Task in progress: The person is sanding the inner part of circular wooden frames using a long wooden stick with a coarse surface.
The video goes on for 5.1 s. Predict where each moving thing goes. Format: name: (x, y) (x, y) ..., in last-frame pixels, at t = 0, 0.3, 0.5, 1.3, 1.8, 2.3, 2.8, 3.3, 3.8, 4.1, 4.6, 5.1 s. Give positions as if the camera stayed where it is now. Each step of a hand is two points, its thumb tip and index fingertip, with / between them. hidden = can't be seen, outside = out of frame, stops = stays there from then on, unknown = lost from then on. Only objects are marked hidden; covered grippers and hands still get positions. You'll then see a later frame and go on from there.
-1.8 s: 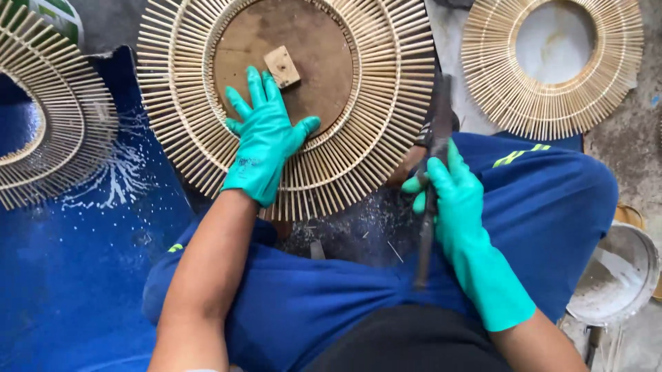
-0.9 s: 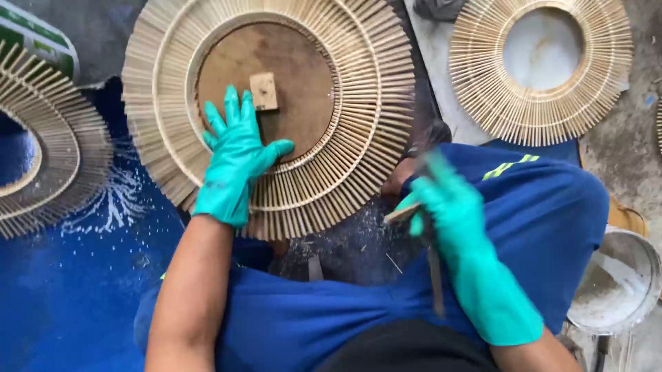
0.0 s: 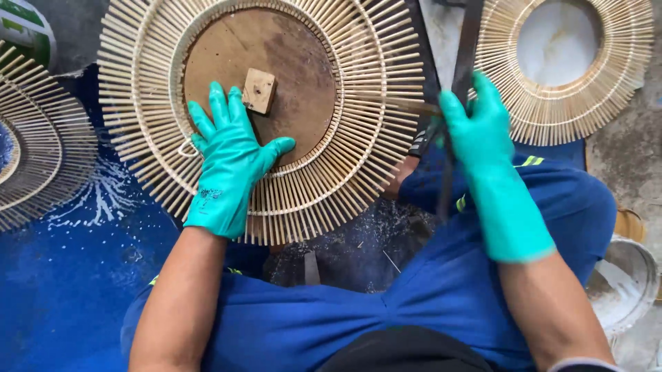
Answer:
large rattan sunburst frame: (261, 89) (253, 94) (256, 87) (264, 95) (265, 95) (249, 122) (249, 122) (246, 87) (250, 87) (240, 87) (247, 85) (252, 81)
long dark metal file: (459, 98) (419, 221) (422, 208) (420, 216) (435, 211) (445, 106) (443, 88) (457, 75) (443, 77) (435, 197) (419, 227) (495, 124)
thin wooden stick: (434, 107) (412, 210) (411, 203) (407, 218) (419, 215) (435, 146) (386, 123) (446, 98) (433, 94) (444, 142) (407, 190) (444, 126)
round wooden turntable with center block: (260, 91) (254, 93) (257, 85) (261, 96) (264, 96) (251, 116) (251, 116) (247, 91) (250, 93) (243, 91) (250, 87) (251, 84)
left hand: (292, 150)/(230, 89) (294, 145)/(228, 90) (288, 145)/(228, 85) (283, 148)/(226, 83) (287, 143)/(226, 77) (333, 164)/(319, 131) (308, 164)/(297, 158) (292, 140)/(213, 82) (296, 144)/(217, 81) (295, 137)/(210, 80) (292, 138)/(218, 72) (284, 136)/(219, 68)
right hand: (444, 99)/(473, 75) (417, 187)/(418, 161) (416, 193)/(411, 174) (417, 191)/(410, 165) (433, 192)/(429, 167) (419, 141)/(484, 65) (407, 110)/(408, 92) (438, 95)/(449, 100) (425, 99)/(441, 101) (442, 163)/(417, 177) (410, 193)/(393, 206) (466, 129)/(484, 108)

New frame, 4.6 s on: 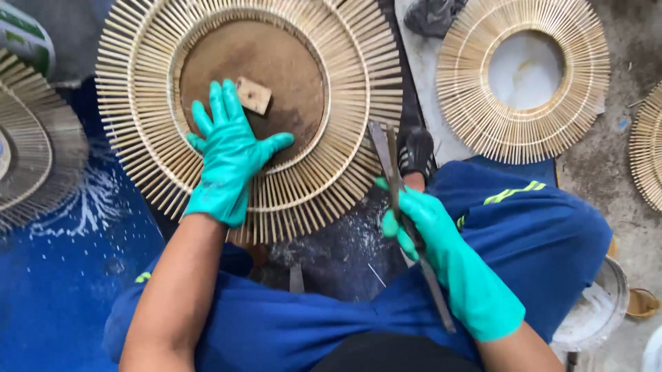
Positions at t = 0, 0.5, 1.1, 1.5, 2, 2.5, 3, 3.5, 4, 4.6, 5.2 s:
large rattan sunburst frame: (251, 93) (256, 90) (259, 97) (256, 102) (253, 103) (250, 98) (254, 104) (264, 99) (263, 95) (260, 98) (258, 91)
long dark metal file: (411, 225) (474, 127) (434, 101) (437, 99) (514, 121) (496, 185) (499, 194) (479, 72) (453, 72) (441, 80) (424, 211)
thin wooden stick: (398, 191) (429, 130) (421, 115) (422, 111) (483, 109) (363, 171) (373, 176) (452, 97) (429, 101) (426, 103) (412, 204)
left hand: (291, 143)/(225, 82) (283, 142)/(225, 79) (284, 148)/(226, 79) (280, 150)/(230, 87) (303, 144)/(270, 89) (334, 138)/(314, 99) (330, 149)/(315, 111) (290, 135)/(223, 86) (288, 137)/(229, 80) (291, 143)/(230, 83) (292, 134)/(228, 82)
right hand: (401, 193)/(386, 207) (449, 131)/(464, 115) (417, 109)/(432, 111) (417, 103)/(430, 107) (483, 98)/(474, 102) (383, 156)/(376, 150) (392, 157)/(386, 153) (439, 86)/(454, 94) (418, 93)/(437, 98) (416, 92)/(438, 87) (409, 187)/(399, 172)

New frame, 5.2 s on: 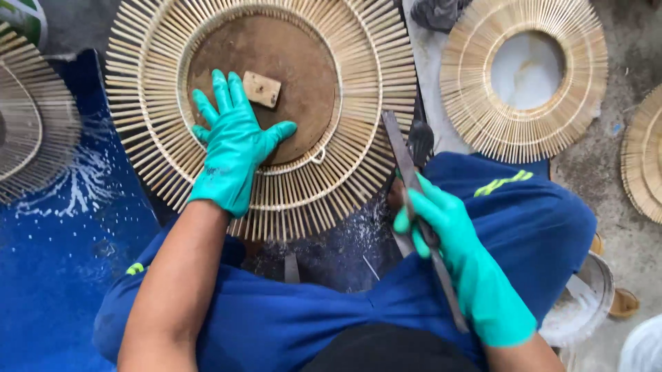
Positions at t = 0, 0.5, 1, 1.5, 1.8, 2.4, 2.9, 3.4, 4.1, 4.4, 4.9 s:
long dark metal file: (424, 219) (431, 200) (415, 243) (416, 225) (449, 186) (459, 81) (460, 84) (442, 83) (441, 88) (448, 81) (444, 87)
thin wooden stick: (412, 212) (423, 204) (401, 248) (401, 217) (430, 187) (438, 96) (439, 95) (425, 99) (424, 99) (432, 89) (429, 97)
left hand: (294, 135)/(230, 78) (293, 140)/(234, 74) (294, 137)/(234, 77) (291, 136)/(236, 74) (287, 139)/(244, 76) (285, 149)/(239, 75) (282, 143)/(233, 77) (276, 138)/(235, 64) (279, 138)/(231, 63) (278, 132)/(225, 64) (273, 134)/(232, 56)
right hand: (411, 195)/(400, 178) (425, 180)/(416, 162) (404, 221)/(395, 202) (413, 199)/(405, 184) (440, 173)/(462, 142) (433, 96)/(449, 87) (435, 94)/(449, 86) (422, 98)/(433, 91) (423, 97)/(431, 92) (427, 88)/(439, 82) (425, 95)/(434, 90)

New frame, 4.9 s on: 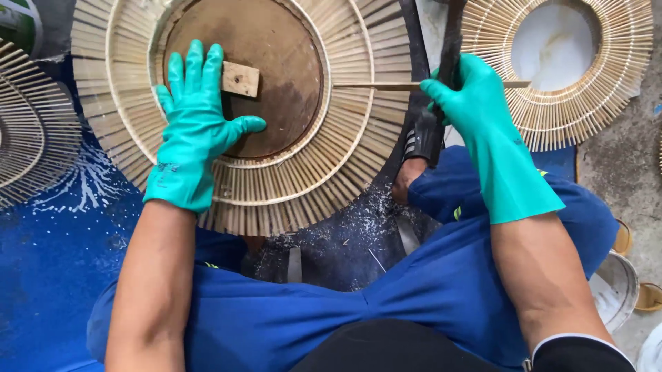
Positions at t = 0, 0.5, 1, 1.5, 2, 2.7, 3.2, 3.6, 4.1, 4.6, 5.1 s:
large rattan sunburst frame: (243, 76) (243, 75) (248, 78) (241, 80) (241, 82) (248, 76) (258, 76) (280, 52) (334, 59) outside (218, 74)
long dark metal file: (448, 72) (445, 74) (448, 71) (488, 65) (511, 92) (469, 59) outside (603, 281) (581, 229) (549, 154) (499, 35)
thin wooden stick: (431, 85) (428, 84) (432, 82) (416, 80) (377, 119) (436, 83) (563, 209) (622, 268) outside outside hidden
round wooden turntable with center block: (241, 79) (241, 75) (245, 80) (240, 79) (242, 78) (245, 78) (266, 66) stops
left hand: (261, 130)/(210, 48) (271, 130)/(211, 50) (272, 132)/(209, 53) (272, 127)/(205, 50) (272, 128)/(210, 47) (274, 131)/(216, 52) (319, 199)/(286, 131) (309, 195)/(325, 166) (286, 166)/(297, 152) unknown
right hand: (426, 82)/(437, 76) (424, 84)/(436, 76) (427, 80)/(438, 73) (443, 76)/(459, 61) (411, 102)/(415, 91) (440, 68)/(450, 64) outside (599, 269)/(587, 268) (651, 295)/(643, 291) unknown

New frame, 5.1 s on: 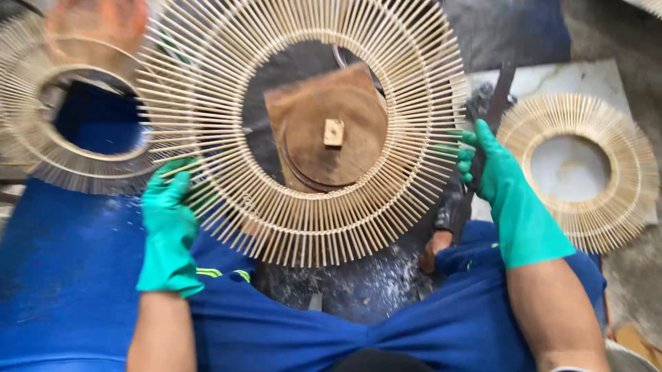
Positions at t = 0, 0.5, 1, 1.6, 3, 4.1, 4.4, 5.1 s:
large rattan sunburst frame: (310, 117) (318, 129) (314, 127) (318, 126) (321, 132) (310, 132) (307, 124) (311, 128)
long dark metal file: (490, 124) (459, 120) (454, 121) (454, 134) (454, 155) (411, 183) (407, 174) (404, 179)
round wooden turntable with center block: (333, 133) (333, 133) (333, 133) (320, 132) (317, 131) (309, 129) (307, 122) (312, 127)
left hand: (186, 175)/(177, 161) (224, 180)/(222, 172) (222, 175)/(218, 166) (221, 166)/(217, 157) (308, 182)/(281, 130) (285, 182)/(264, 141) (317, 190)/(267, 144) (314, 191)/(272, 143)
right hand: (482, 124)/(457, 134) (440, 119)/(443, 121) (437, 117)/(441, 119) (438, 129)/(438, 130) (439, 146)/(444, 144) (398, 171)/(397, 148) (393, 167)/(393, 141) (392, 170)/(392, 146)

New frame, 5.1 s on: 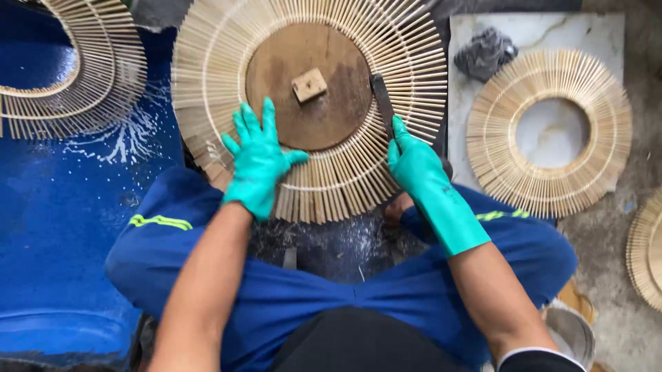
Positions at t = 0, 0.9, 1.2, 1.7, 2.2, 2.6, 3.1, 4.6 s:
large rattan sunburst frame: (308, 87) (300, 85) (297, 94) (295, 89) (295, 95) (299, 93) (294, 90) (295, 89)
long dark metal file: (403, 153) (435, 204) (427, 205) (435, 193) (433, 201) (438, 200) (432, 191) (439, 190)
round wooden turntable with center block: (308, 86) (300, 85) (298, 94) (296, 87) (297, 94) (300, 92) (296, 88) (298, 85)
left hand: (307, 159)/(261, 100) (323, 144)/(277, 88) (328, 144)/(280, 98) (320, 142)/(275, 90) (324, 139)/(279, 89) stops
right hand: (392, 142)/(394, 116) (440, 185)/(422, 184) (432, 180)/(414, 178) (441, 177)/(424, 175) (438, 172)/(419, 172) stops

